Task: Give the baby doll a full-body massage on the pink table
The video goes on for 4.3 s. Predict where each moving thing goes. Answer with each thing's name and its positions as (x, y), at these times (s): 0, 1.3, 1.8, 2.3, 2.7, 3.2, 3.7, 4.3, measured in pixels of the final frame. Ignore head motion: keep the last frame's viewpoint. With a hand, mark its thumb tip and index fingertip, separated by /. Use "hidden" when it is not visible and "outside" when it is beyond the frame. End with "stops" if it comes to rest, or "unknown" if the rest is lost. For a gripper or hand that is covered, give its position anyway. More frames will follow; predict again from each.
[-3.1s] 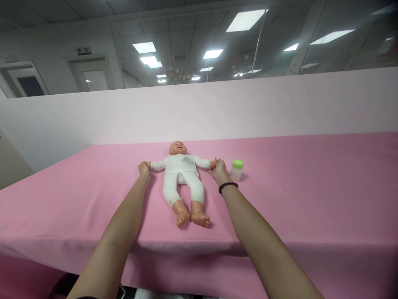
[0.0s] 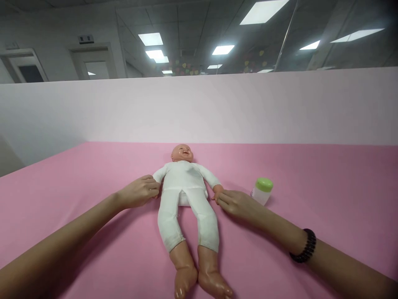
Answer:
left hand: (154, 185)/(151, 190) (151, 189)/(155, 193) (156, 158)/(155, 157) (155, 159)/(153, 160) (156, 186)/(158, 188) (157, 159)/(157, 157) (157, 157)/(154, 156) (158, 193)/(161, 197)
right hand: (221, 199)/(221, 207) (215, 196)/(210, 198) (219, 158)/(216, 155) unknown

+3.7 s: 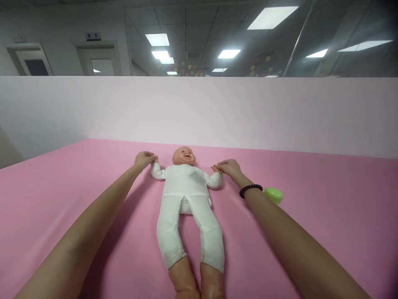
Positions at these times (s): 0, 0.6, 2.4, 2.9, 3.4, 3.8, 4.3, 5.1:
left hand: (158, 158)/(155, 157) (158, 198)/(160, 202) (129, 175)/(122, 176) (172, 205)/(156, 221) (165, 249)/(156, 256) (181, 206)/(177, 206) (168, 201)/(162, 206) (149, 233)/(139, 241)
right hand: (217, 168)/(217, 167) (225, 206)/(217, 210) unknown

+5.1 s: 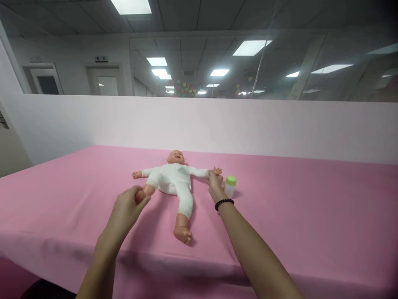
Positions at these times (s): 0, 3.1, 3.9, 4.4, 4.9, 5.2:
left hand: (150, 195)/(144, 200) (142, 211)/(133, 212) (142, 204)/(133, 203) (168, 177)/(160, 176) (138, 205)/(129, 204) (172, 180)/(164, 179)
right hand: (209, 171)/(214, 167) (212, 171)/(214, 168) (209, 169)/(214, 167) (187, 175)/(184, 170) unknown

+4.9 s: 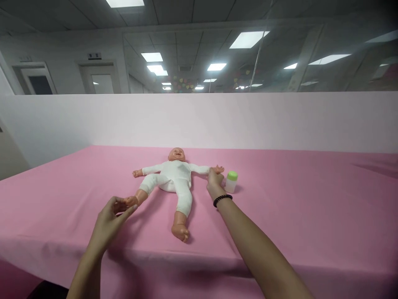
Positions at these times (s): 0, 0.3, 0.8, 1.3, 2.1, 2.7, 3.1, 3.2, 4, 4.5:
left hand: (138, 205)/(128, 204) (171, 178)/(163, 177) (143, 219)/(134, 216) (136, 175)/(135, 172) (164, 167)/(164, 161) (153, 163)/(151, 160) (157, 165)/(157, 162) (151, 162)/(149, 161) (148, 164)/(146, 164) (157, 167)/(157, 163)

